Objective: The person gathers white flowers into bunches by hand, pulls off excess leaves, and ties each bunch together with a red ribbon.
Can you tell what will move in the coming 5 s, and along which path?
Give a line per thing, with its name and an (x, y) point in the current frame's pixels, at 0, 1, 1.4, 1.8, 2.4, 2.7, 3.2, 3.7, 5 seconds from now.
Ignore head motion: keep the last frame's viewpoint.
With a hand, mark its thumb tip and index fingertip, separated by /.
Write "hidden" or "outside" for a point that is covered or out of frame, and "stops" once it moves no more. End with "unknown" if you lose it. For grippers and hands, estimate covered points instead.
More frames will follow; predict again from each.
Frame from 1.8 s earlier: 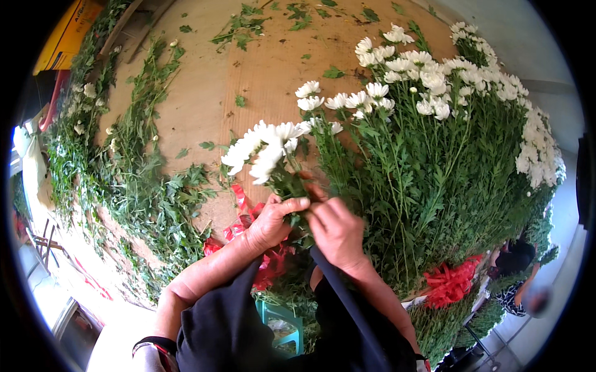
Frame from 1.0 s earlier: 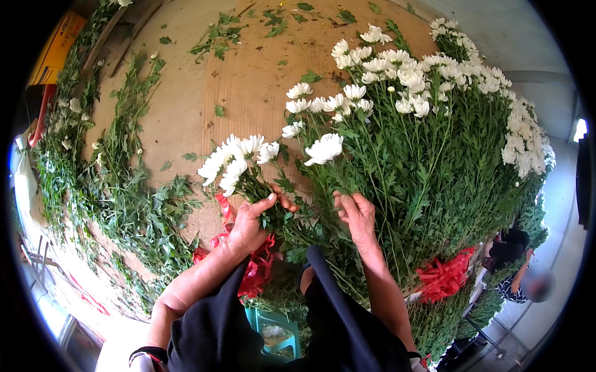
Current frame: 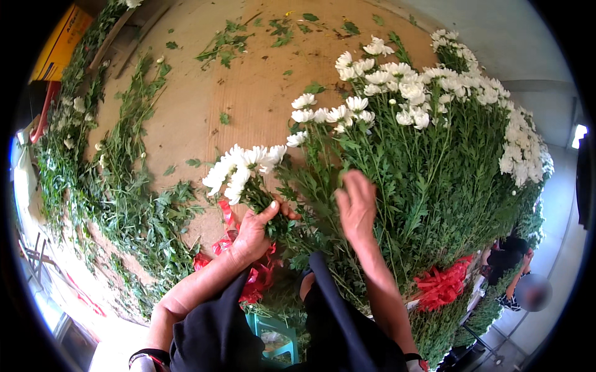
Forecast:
bouquet of white chrysanthemums: (275, 212) (278, 212) (276, 212) (277, 211) (278, 209) (285, 207) (283, 208) (290, 220) (228, 233)
white chrysanthemum stem: hidden (368, 203) (332, 203) hidden hidden hidden hidden hidden hidden
white chrysanthemum stem: hidden (371, 180) (371, 180) (373, 188) (358, 195) (348, 207) (326, 220) hidden hidden
left hand: (276, 202)/(282, 202) (278, 202)/(285, 201) (279, 201)/(285, 201) (278, 199)/(285, 202) (281, 198)/(289, 199) (293, 196)/(301, 192) (294, 199)/(300, 194) (306, 218)/(310, 201) (188, 183)/(206, 191)
right hand: (343, 188)/(349, 177) (365, 200)/(357, 194) (349, 205)/(353, 194) (367, 196)/(371, 189) (349, 205)/(356, 200) (339, 224)/(349, 220) (322, 232)/(330, 226) (300, 199)/(303, 185) (351, 262)/(349, 262)

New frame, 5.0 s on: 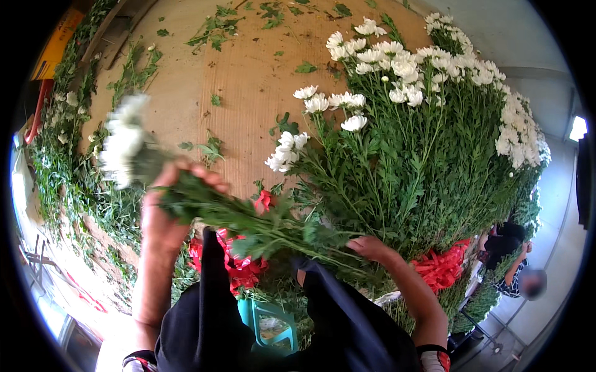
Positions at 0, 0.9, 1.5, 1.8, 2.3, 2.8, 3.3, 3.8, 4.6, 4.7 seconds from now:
bouquet of white chrysanthemums: (219, 212) (266, 214) (278, 214) (290, 204) (287, 198) (286, 200) (289, 198) (288, 199) (262, 208) (262, 209)
white chrysanthemum stem: (377, 191) (372, 193) (344, 188) hidden hidden hidden hidden hidden hidden hidden
small bunch of white chrysanthemums: (337, 197) (337, 197) (336, 188) (340, 195) (308, 204) (302, 207) (324, 195) (306, 201) (329, 189) (330, 188)
left hand: (177, 163)/(195, 170) (258, 191)/(269, 196) (274, 194)/(288, 199) (289, 185)/(296, 189) (289, 188)/(303, 182) (257, 167)/(297, 166) (291, 189)/(304, 182) (300, 195)/(304, 185) (266, 192)/(271, 193) (266, 192)/(271, 194)
right hand: (347, 242)/(346, 243) (367, 191)/(371, 187) (339, 188)/(345, 181) (343, 207)/(341, 201) (310, 217)/(309, 213) (305, 217)/(305, 212) (322, 208)/(318, 210) (305, 214)/(310, 218) (323, 188)/(332, 180) (325, 189)/(334, 181)

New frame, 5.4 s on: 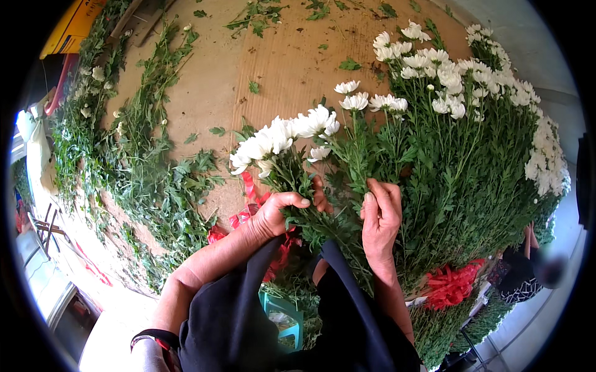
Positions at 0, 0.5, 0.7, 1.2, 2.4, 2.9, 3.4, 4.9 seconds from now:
bouquet of white chrysanthemums: (303, 203) (307, 198) (303, 199) (304, 203) (325, 183) (329, 190) (317, 194) outside
small bunch of white chrysanthemums: (365, 189) (328, 196) hidden hidden hidden hidden hidden hidden
white chrysanthemum stem: (368, 175) (368, 175) (368, 175) (366, 182) (361, 203) (345, 198) hidden hidden
left hand: (304, 203)/(321, 184) (319, 197)/(329, 183) (315, 193)/(324, 187) (312, 205)/(304, 220) (337, 163)/(341, 163) (332, 206)/(336, 195) (317, 173)/(325, 179) outside
right hand: (365, 196)/(369, 181) (322, 211)/(320, 195) (318, 215)/(316, 198) (361, 184)/(367, 177) (368, 212)/(367, 204) (352, 210)/(353, 198) (351, 211)/(339, 193) outside

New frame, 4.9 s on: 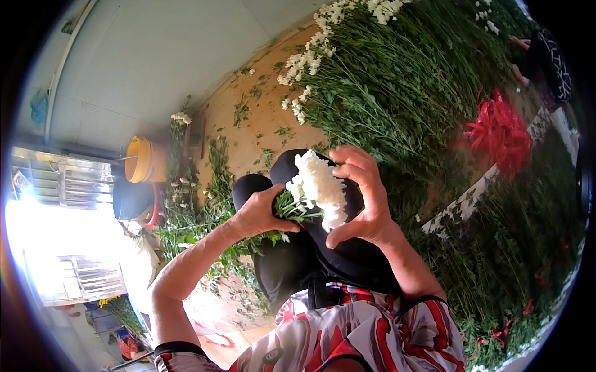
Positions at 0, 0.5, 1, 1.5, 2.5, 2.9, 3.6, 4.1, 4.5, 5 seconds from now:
bouquet of white chrysanthemums: (275, 212) (265, 215) (261, 210) (254, 222) (258, 216) (263, 213) (223, 221) (209, 227) (251, 250) (215, 248)
left hand: (297, 230)/(290, 194) (299, 222)/(294, 187) (301, 207)/(294, 189) (257, 239)/(244, 213) (279, 221)/(267, 201) (269, 222)/(253, 200) (237, 230)/(236, 228) (227, 233)/(227, 233) (257, 246)/(254, 239) (238, 244)/(238, 246)
right hand: (321, 243)/(338, 168) (294, 196)/(296, 177) (308, 175)/(304, 142) (307, 210)/(282, 167) (308, 193)/(298, 171) (290, 259)/(295, 215) (286, 175)/(285, 153) (301, 219)/(308, 215) (312, 207)/(313, 207) (322, 205)/(322, 206)

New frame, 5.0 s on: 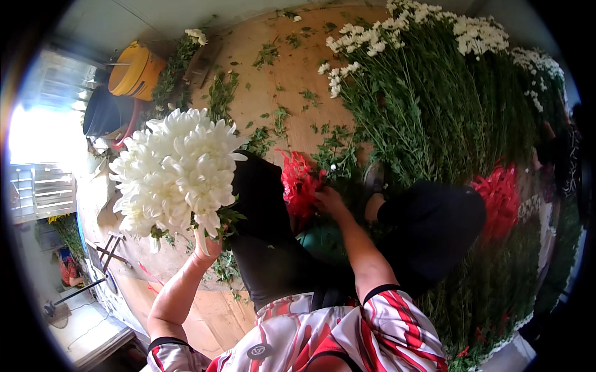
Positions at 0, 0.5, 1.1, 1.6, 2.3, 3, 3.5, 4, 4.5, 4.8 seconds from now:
bouquet of white chrysanthemums: (196, 214) (193, 207) (196, 208) (212, 186) (372, 102) (282, 192) (290, 186) (295, 194) (294, 204) (279, 208)
red ribbon strip: hidden (310, 182) (309, 180) (363, 114) (429, 153) (337, 189) (332, 181) (283, 219) (295, 175) (276, 175)
left hand: (225, 217)/(224, 218) (217, 224)/(216, 203) (219, 214)/(218, 201) (234, 198)/(234, 177) (389, 137)/(398, 112) (341, 198)/(331, 185) (332, 198)/(331, 175) (297, 225)/(300, 210) (295, 162)/(306, 175) (283, 174)/(292, 179)
right hand: (316, 190)/(315, 191) (292, 195)/(291, 193) (313, 171)/(311, 169) (380, 105)/(374, 95) (441, 160)/(448, 117) (344, 177)/(337, 171) (304, 164)/(315, 158) (294, 171)/(299, 167) (302, 195)/(308, 172) (303, 196)/(306, 187)

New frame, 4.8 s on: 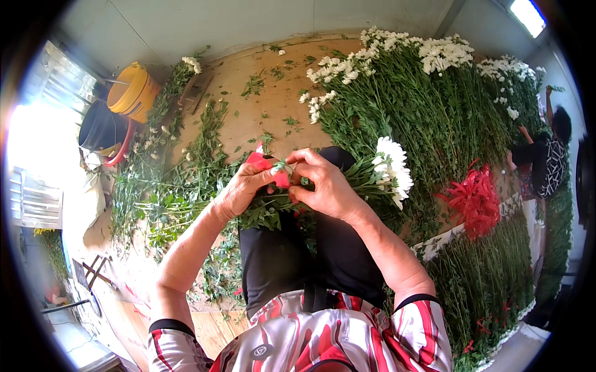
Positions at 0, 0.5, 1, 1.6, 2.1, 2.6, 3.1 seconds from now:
bouquet of white chrysanthemums: (275, 200) (272, 196) (280, 194) (289, 198) (278, 201) stops
red ribbon strip: (272, 172) (296, 177) (288, 171) (283, 172) (291, 185) (289, 207) (293, 202)
left hand: (278, 170)/(285, 176) (294, 174)/(289, 163) (286, 182)/(290, 169) (277, 155)/(277, 172) (297, 189)/(298, 189) (289, 198)/(291, 195) (298, 181)/(294, 178)
right hand: (295, 190)/(297, 182) (300, 176)/(298, 168) (305, 177)/(308, 182) (291, 208)/(301, 204) (294, 189)/(302, 182) (303, 184)/(303, 181) (307, 185)/(300, 175)

